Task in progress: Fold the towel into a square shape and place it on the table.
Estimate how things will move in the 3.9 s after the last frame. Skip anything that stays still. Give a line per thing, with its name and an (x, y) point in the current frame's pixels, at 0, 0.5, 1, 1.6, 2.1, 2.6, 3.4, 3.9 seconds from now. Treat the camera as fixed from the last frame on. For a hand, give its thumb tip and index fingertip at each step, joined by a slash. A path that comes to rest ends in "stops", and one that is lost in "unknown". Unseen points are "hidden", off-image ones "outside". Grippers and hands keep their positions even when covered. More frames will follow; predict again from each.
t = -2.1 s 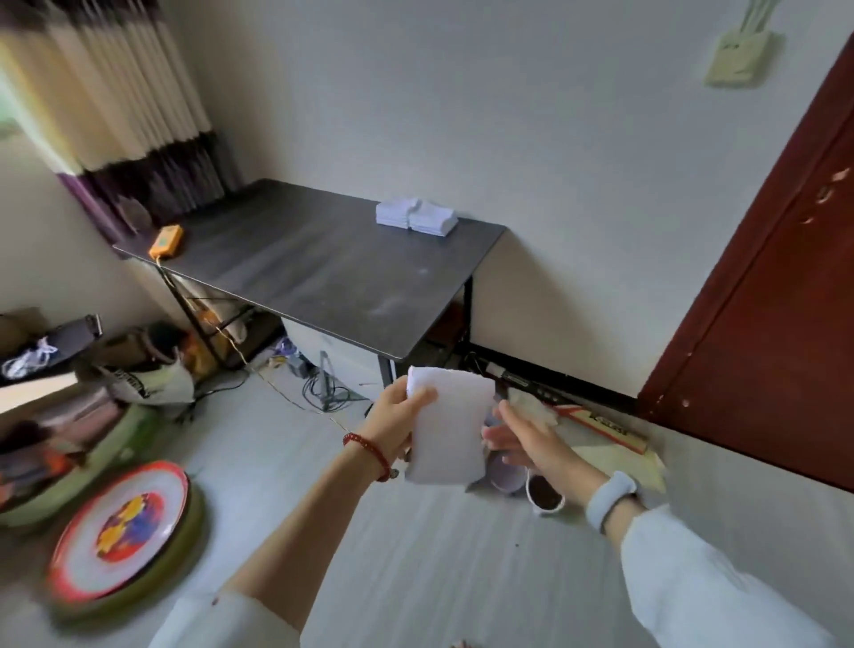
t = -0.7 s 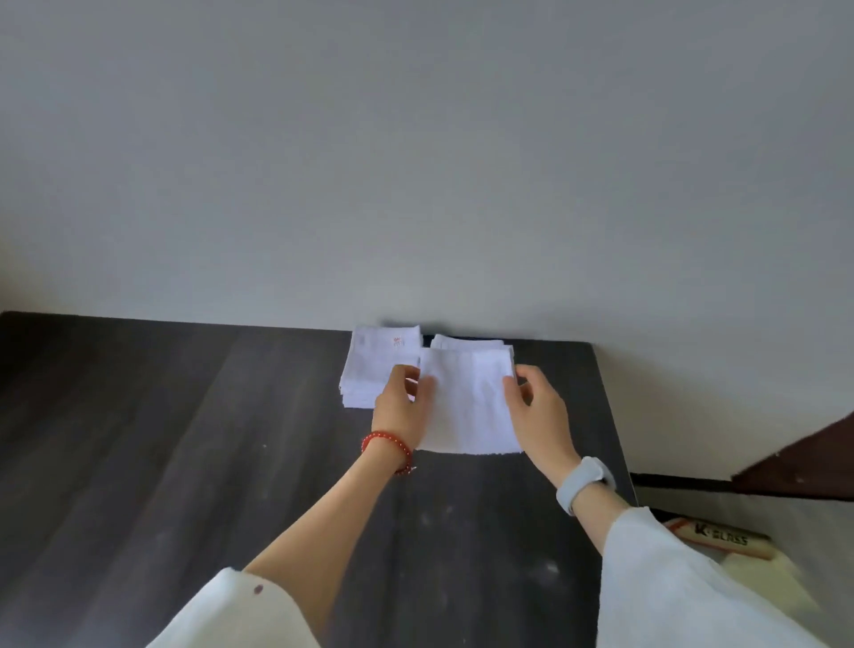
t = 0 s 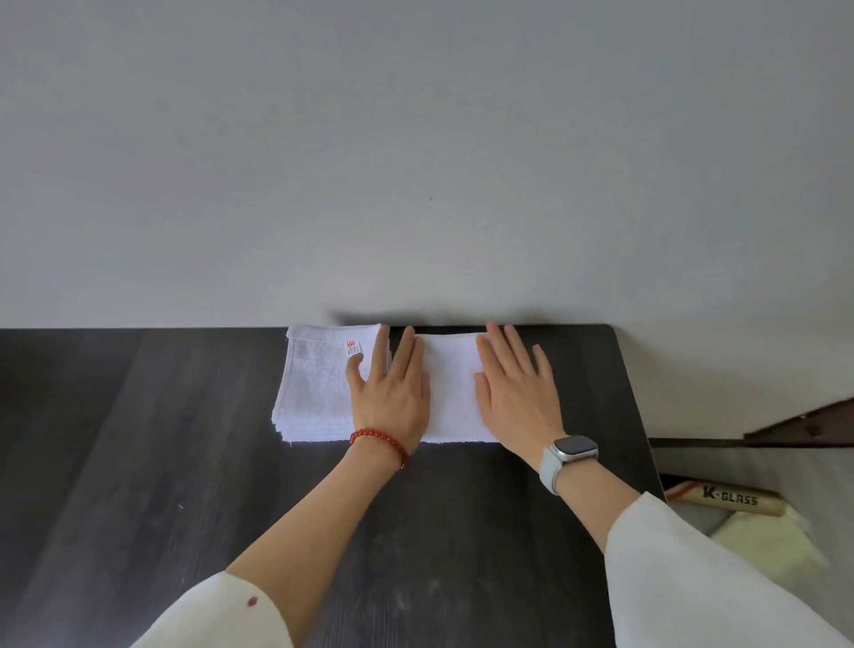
small white folded towel: (454, 386) (458, 411) (458, 411) hidden hidden hidden hidden hidden
left hand: (416, 370)/(413, 344) (456, 408)/(443, 364) unknown
right hand: (481, 371)/(484, 341) (584, 402)/(556, 388) unknown

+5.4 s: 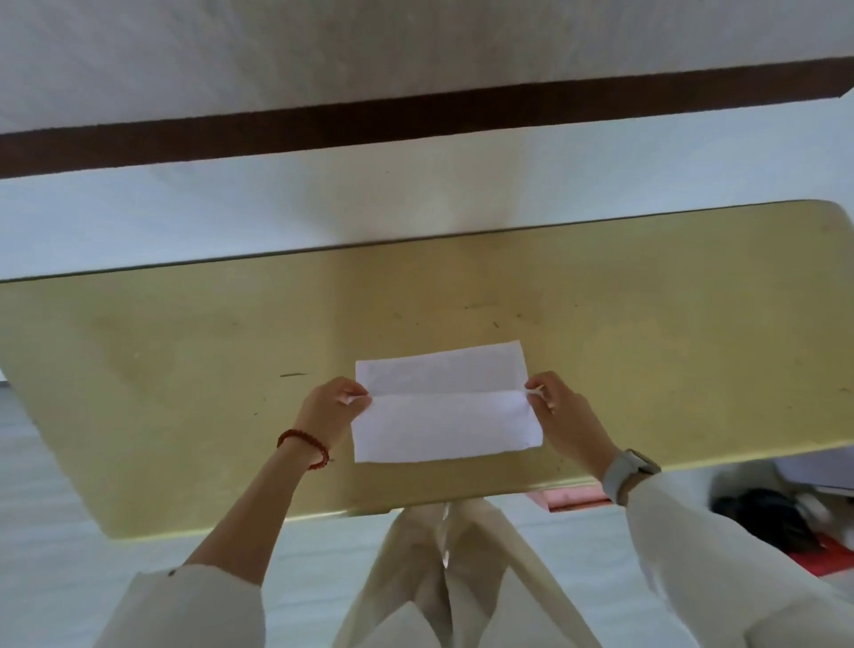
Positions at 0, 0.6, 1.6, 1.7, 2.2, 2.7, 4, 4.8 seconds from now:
small white towel with label: (446, 402) (444, 396) (443, 392) (446, 393) (417, 389) (419, 394) (416, 374) (416, 370)
left hand: (365, 396)/(366, 395) (361, 356)/(364, 357) (423, 401)/(414, 368) (415, 401)/(414, 384) (406, 369)/(409, 367) (375, 367)/(360, 345) (371, 301)/(367, 306) (393, 405)/(398, 395)
right hand: (532, 393)/(527, 386) (519, 340)/(509, 339) (474, 383)/(468, 355) (493, 383)/(485, 368) (458, 396)/(443, 393) (417, 300)/(419, 296) (424, 284)/(420, 288) (458, 382)/(451, 388)

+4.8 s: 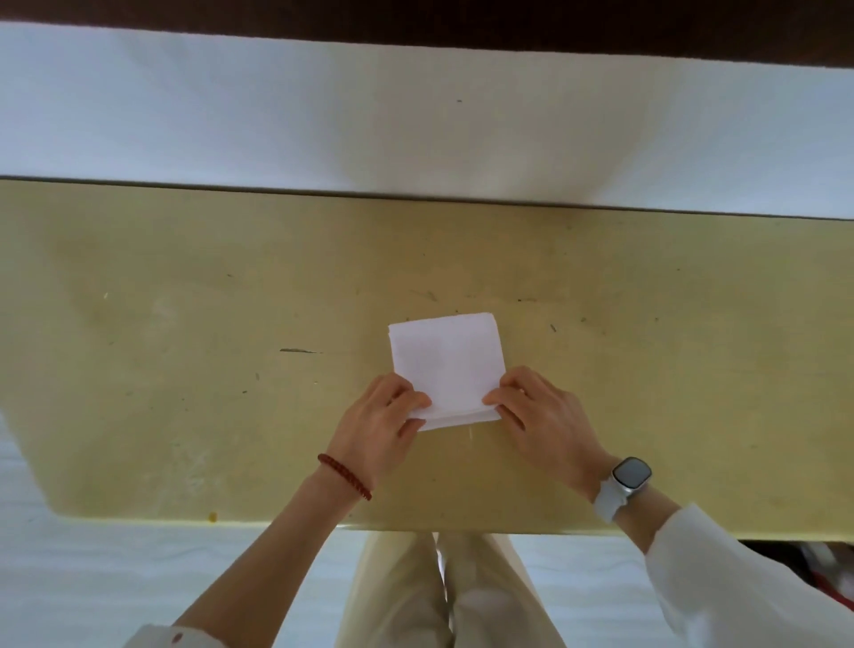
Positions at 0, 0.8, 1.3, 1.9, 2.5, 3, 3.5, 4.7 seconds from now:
small white towel with label: (448, 370) (444, 376) (454, 379) (465, 375) (448, 356) (304, 606) hidden hidden
left hand: (415, 413)/(423, 400) (425, 371)/(411, 339) (405, 407)/(394, 414) (412, 398)/(410, 376) (379, 330)/(385, 318) outside/(204, 646) unknown
right hand: (502, 399)/(490, 401) (461, 376)/(465, 336) (512, 412)/(485, 376) (504, 387)/(520, 418) (458, 339)/(462, 339) (332, 576)/(310, 576) unknown

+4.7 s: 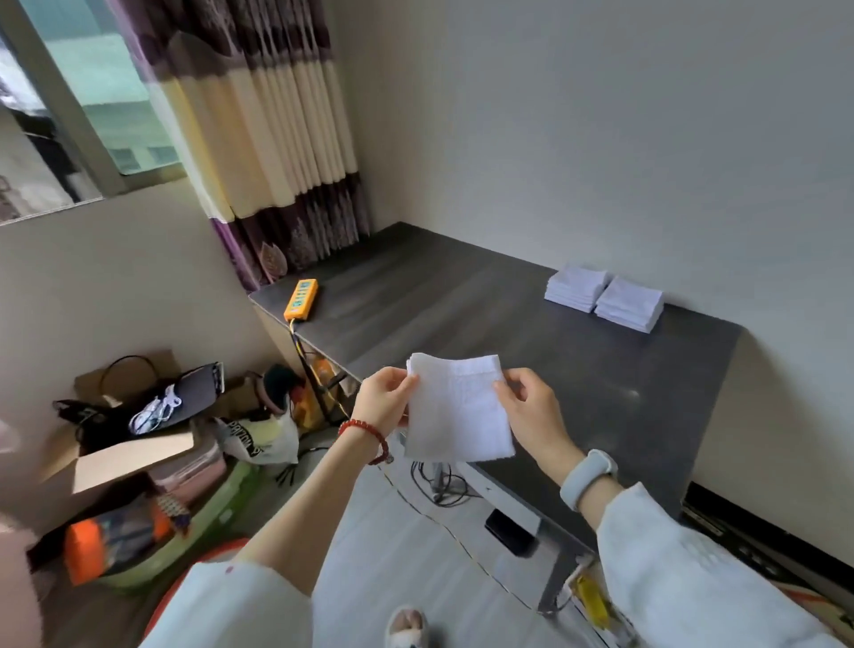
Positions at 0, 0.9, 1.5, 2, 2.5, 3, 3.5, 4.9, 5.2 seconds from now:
small white folded towel: (631, 298) (631, 298) (631, 298) (631, 298) (630, 293) (634, 291) (633, 295) (627, 270) (627, 270)
small white towel with label: (458, 408) (568, 274) (577, 285) (576, 276) (581, 275) (584, 273) (586, 281) (585, 266) (585, 266)
stack of folded white towels: (630, 307) (630, 307) (630, 307) (630, 307) (629, 298) (632, 294) (633, 299) (628, 279) (628, 279)
left hand: (414, 370)/(416, 382) (555, 251)/(556, 252) (564, 263)/(561, 263) (556, 289)/(552, 300) (571, 268)/(563, 287) (556, 269)/(548, 282) (572, 265)/(568, 275) (580, 295)/(584, 299) (577, 272)/(581, 277)
right hand: (496, 379)/(496, 380) (593, 269)/(592, 269) (603, 277)/(604, 277) (628, 308)/(620, 328) (634, 288)/(630, 291) (651, 303)/(649, 322) (655, 291)/(649, 297) (604, 301)/(597, 305) (605, 289)/(610, 281)

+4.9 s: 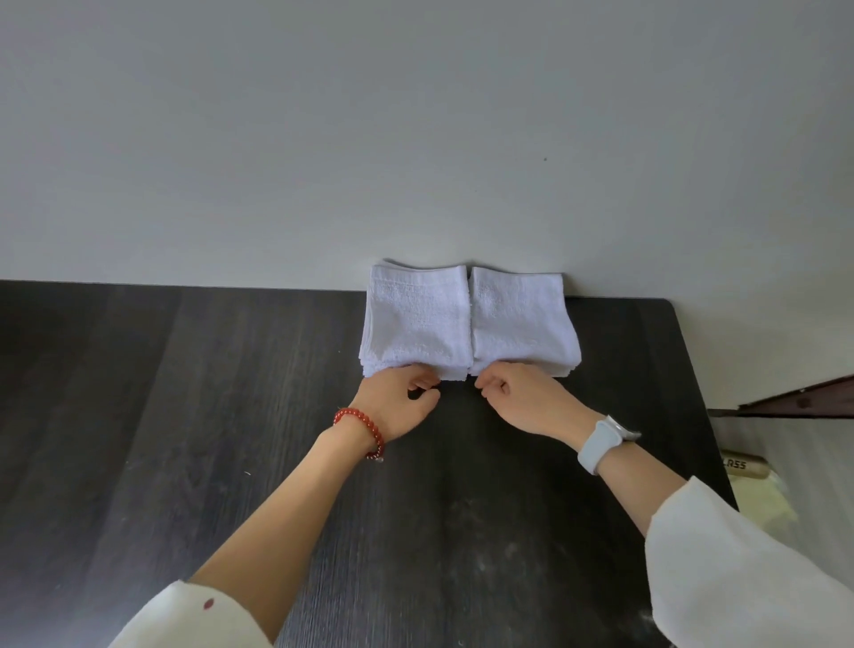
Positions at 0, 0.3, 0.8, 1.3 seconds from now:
left hand: (434, 387)/(441, 379) (413, 360)/(421, 352) (458, 321)/(458, 280) (458, 322)/(459, 279)
right hand: (487, 385)/(470, 383) (482, 365)/(479, 331) (482, 321)/(484, 280) (474, 326)/(475, 282)

